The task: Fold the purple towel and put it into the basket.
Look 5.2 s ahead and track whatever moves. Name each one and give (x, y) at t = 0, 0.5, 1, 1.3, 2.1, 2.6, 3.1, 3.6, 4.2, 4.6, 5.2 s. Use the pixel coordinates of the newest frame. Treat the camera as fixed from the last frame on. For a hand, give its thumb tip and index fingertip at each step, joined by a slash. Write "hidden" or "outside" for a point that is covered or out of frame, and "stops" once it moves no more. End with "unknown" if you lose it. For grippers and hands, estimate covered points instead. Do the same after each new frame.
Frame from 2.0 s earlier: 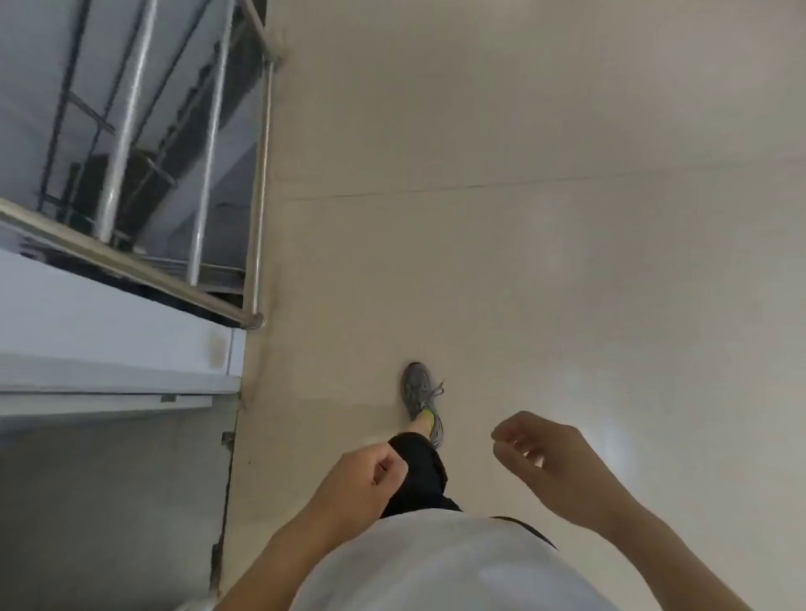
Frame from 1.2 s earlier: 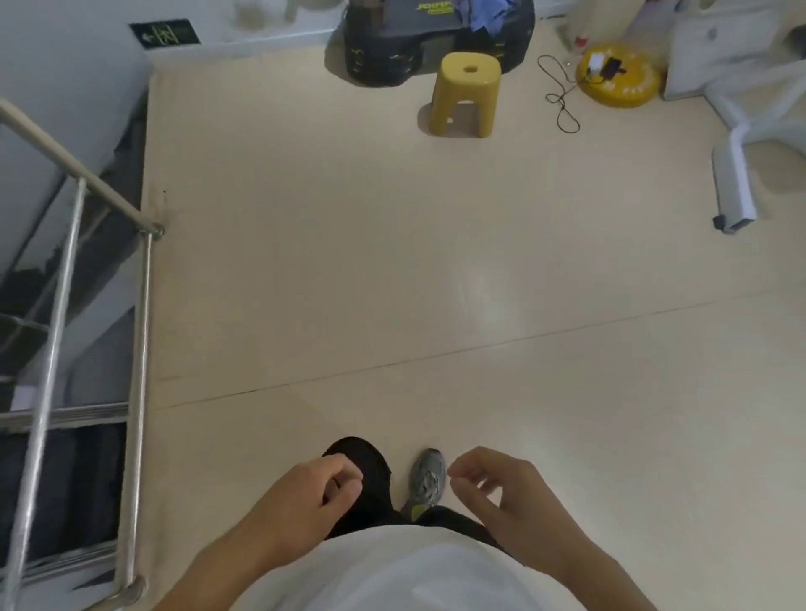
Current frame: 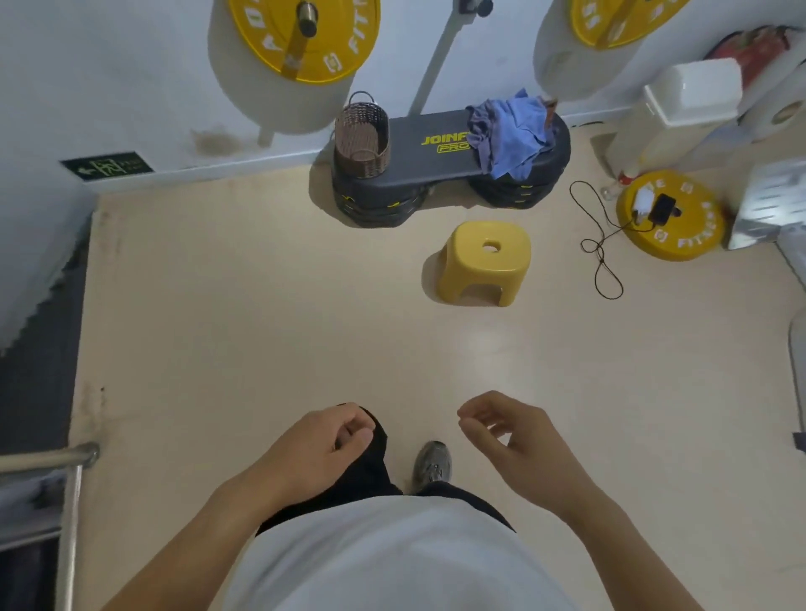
purple towel: (480, 134) (480, 134) (480, 134) (480, 134) (480, 134) (480, 134) (479, 132) (471, 131) (454, 154) (457, 149) (453, 161)
left hand: (367, 431)/(375, 433) (328, 163)/(332, 167) (359, 56)/(364, 59) (359, 4)/(363, 9) outside (500, 83)/(502, 86) (497, 142)/(490, 138) (472, 123)/(471, 125) (445, 143)/(444, 142) (442, 142)/(438, 142) (438, 157)/(431, 159)
right hand: (467, 423)/(460, 423) (413, 167)/(406, 163) (424, 48)/(421, 44) outside (497, 9)/(496, 14) (528, 81)/(528, 83) (511, 132)/(509, 125) (492, 120)/(491, 118) (464, 145)/(460, 136) (470, 142)/(470, 141) (466, 160)/(464, 154)

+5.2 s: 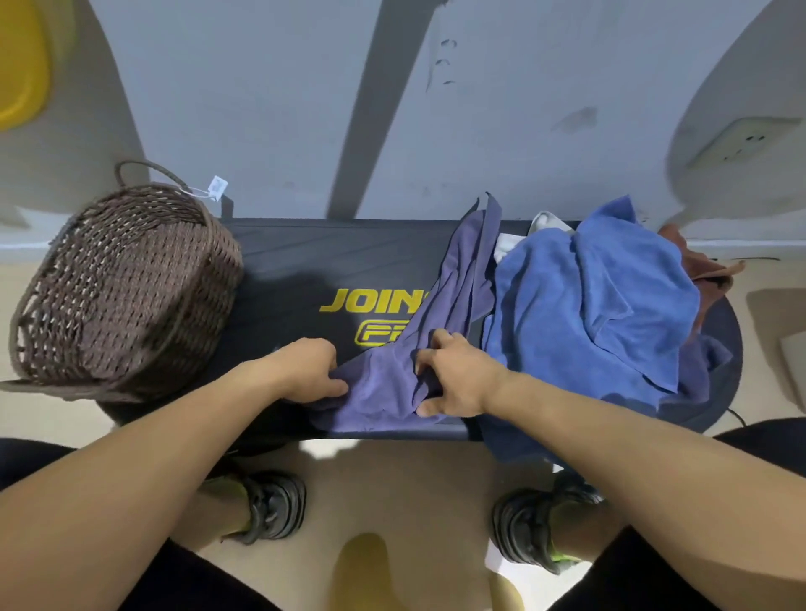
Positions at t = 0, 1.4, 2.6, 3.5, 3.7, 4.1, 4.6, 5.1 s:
purple towel: (409, 353) (436, 349) (407, 309) (365, 341) (370, 364) (400, 352) (417, 323) (408, 335)
left hand: (341, 384)/(320, 382) (427, 338)/(433, 257) (372, 259)/(362, 281) (347, 299)/(342, 294) (339, 291)/(336, 296) (329, 278)/(331, 288) (360, 251)/(363, 248) (332, 269)/(333, 283)
right hand: (424, 407)/(426, 374) (403, 269)/(410, 302) (443, 320)/(470, 324) (390, 347)/(408, 340) (390, 364)/(394, 364) (440, 306)/(459, 323) (483, 222)/(500, 201) (456, 283)/(494, 259)

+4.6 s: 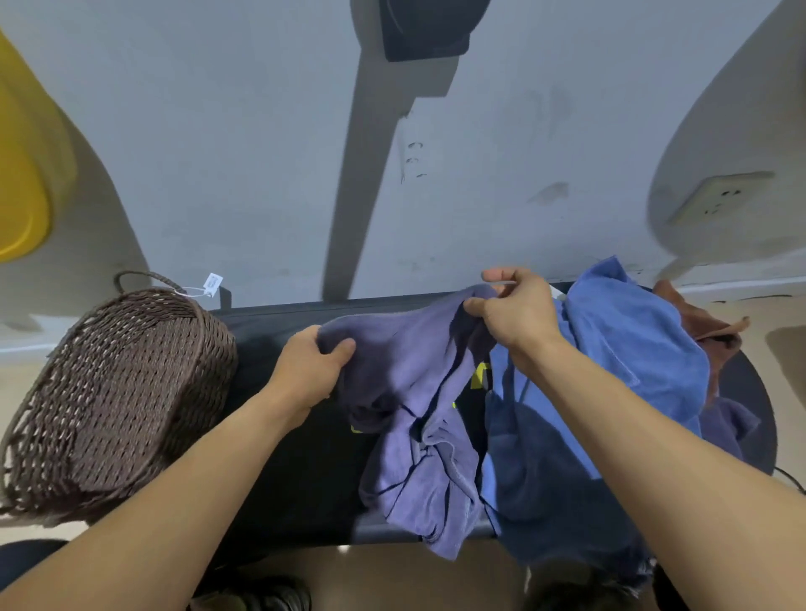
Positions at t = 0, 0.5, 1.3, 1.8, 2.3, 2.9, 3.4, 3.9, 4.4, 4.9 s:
purple towel: (416, 403) (408, 416) (410, 415) (393, 430) (378, 442) (353, 433) (357, 432) (357, 423) stops
left hand: (348, 340)/(350, 336) (323, 357)/(324, 371) (326, 408)/(321, 401) (333, 424)/(323, 431) (263, 467)/(272, 467) (251, 445)/(241, 423) (293, 364)/(311, 333) (287, 321)/(278, 320) (301, 321)/(293, 332) (310, 364)/(305, 367)
right hand: (468, 301)/(483, 278) (449, 360)/(486, 332) (468, 389)/(477, 404) (385, 365)/(383, 364) (332, 342)/(336, 335) (385, 345)/(383, 341) (422, 352)/(443, 373) (450, 313)/(455, 328) (440, 313)/(459, 322) (431, 366)/(456, 389)

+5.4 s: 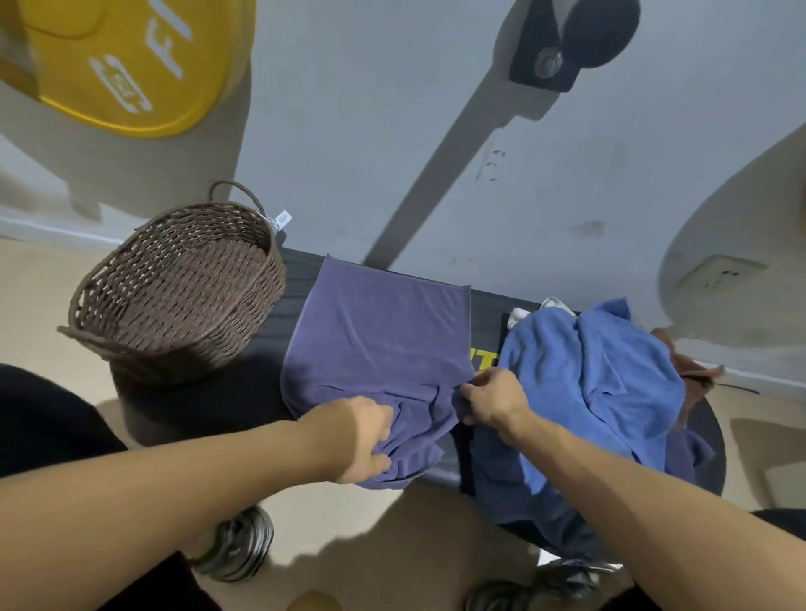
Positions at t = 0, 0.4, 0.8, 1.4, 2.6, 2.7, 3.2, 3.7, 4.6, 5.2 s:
purple towel: (382, 365) (378, 365) (382, 365) (382, 354) (378, 353) (376, 349) (372, 358) (382, 367) (386, 357) (384, 369)
left hand: (387, 447)/(378, 431) (361, 460)/(380, 434) (327, 417)/(335, 418) (372, 415)/(374, 406) (327, 342)/(328, 349) (337, 339)/(343, 347) (346, 344)/(350, 351) (373, 383)/(360, 392) (325, 329)/(326, 328) (295, 407)/(285, 409)
right hand: (470, 388)/(468, 400) (413, 460)/(423, 434) (430, 421)/(433, 423) (413, 398)/(415, 398) (330, 401)/(354, 385) (334, 404)/(361, 389) (350, 411)/(371, 412) (408, 472)/(446, 466) (460, 354)/(460, 340) (460, 455)/(470, 452)

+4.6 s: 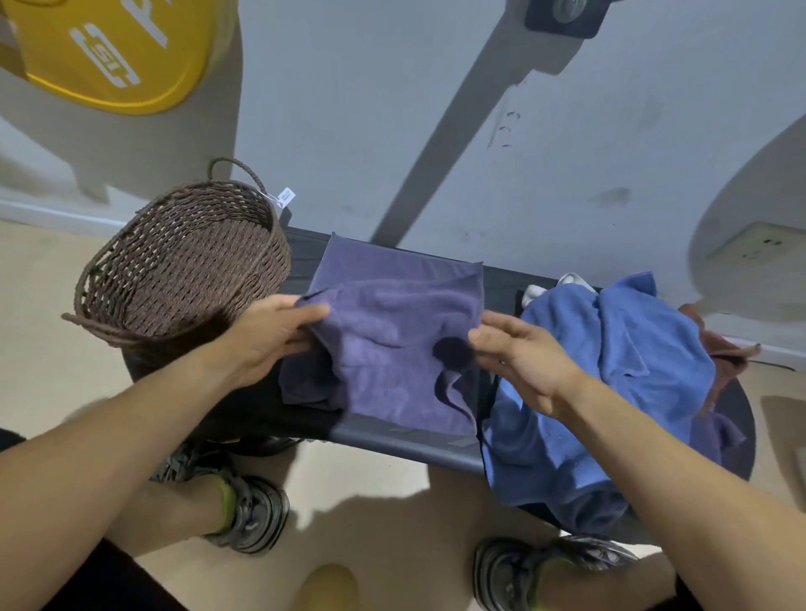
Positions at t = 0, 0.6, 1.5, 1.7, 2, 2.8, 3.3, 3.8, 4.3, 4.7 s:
purple towel: (393, 340) (393, 351) (384, 362) (383, 363) (387, 361) (378, 354) (372, 354) (362, 349) (354, 343) (373, 345)
left hand: (329, 312)/(330, 311) (303, 390)/(292, 392) (297, 408)/(275, 423) (294, 403)/(280, 423) (294, 405)/(283, 425) (288, 400)/(283, 406) (275, 401)/(261, 417) (265, 399)/(245, 418) (255, 381)/(234, 385) (325, 387)/(322, 350)
right hand: (470, 337)/(471, 321) (471, 439)/(481, 436) (327, 315)/(345, 318) (312, 321)/(325, 313) (314, 348)/(330, 331) (350, 261)/(353, 266) (326, 263)/(334, 260) (313, 252)/(328, 252) (380, 253)/(383, 241) (449, 335)/(458, 336)

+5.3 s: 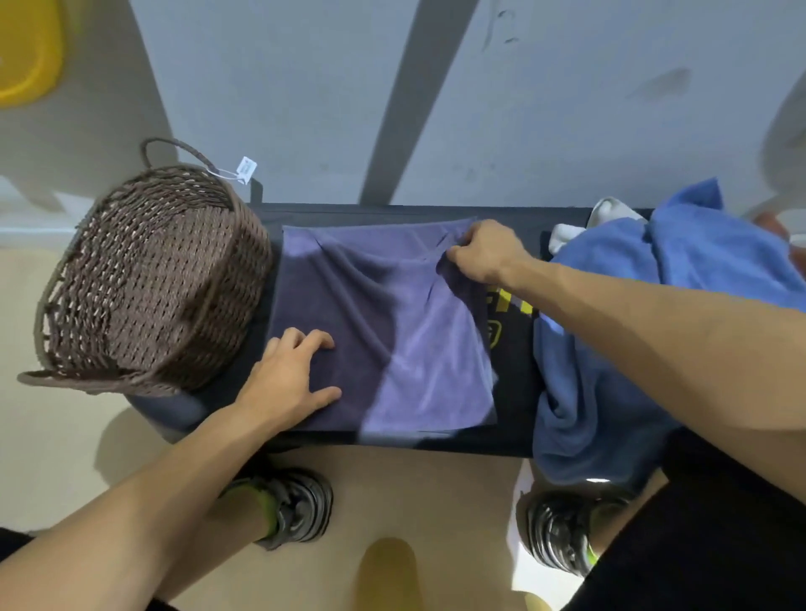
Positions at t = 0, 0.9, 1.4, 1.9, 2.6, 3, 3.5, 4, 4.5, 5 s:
purple towel: (384, 328) (376, 331) (375, 329) (376, 329) (389, 320) (389, 315) stops
left hand: (342, 393)/(331, 346) (351, 240)/(349, 226) (332, 227)/(331, 224) (320, 251)/(309, 233) (306, 217)/(310, 226) (315, 210)/(299, 206) (349, 363)/(337, 359) (344, 382)/(341, 363) (339, 417)/(335, 392) (324, 389)/(318, 392)
right hand: (458, 250)/(462, 258) (468, 215)/(471, 219) (456, 220)/(472, 214) (461, 234)/(465, 229) (483, 217)/(494, 229) (473, 214)/(496, 227) (492, 312)/(508, 319) (488, 394)/(511, 401) (488, 395)/(489, 376) (458, 402)/(462, 388)

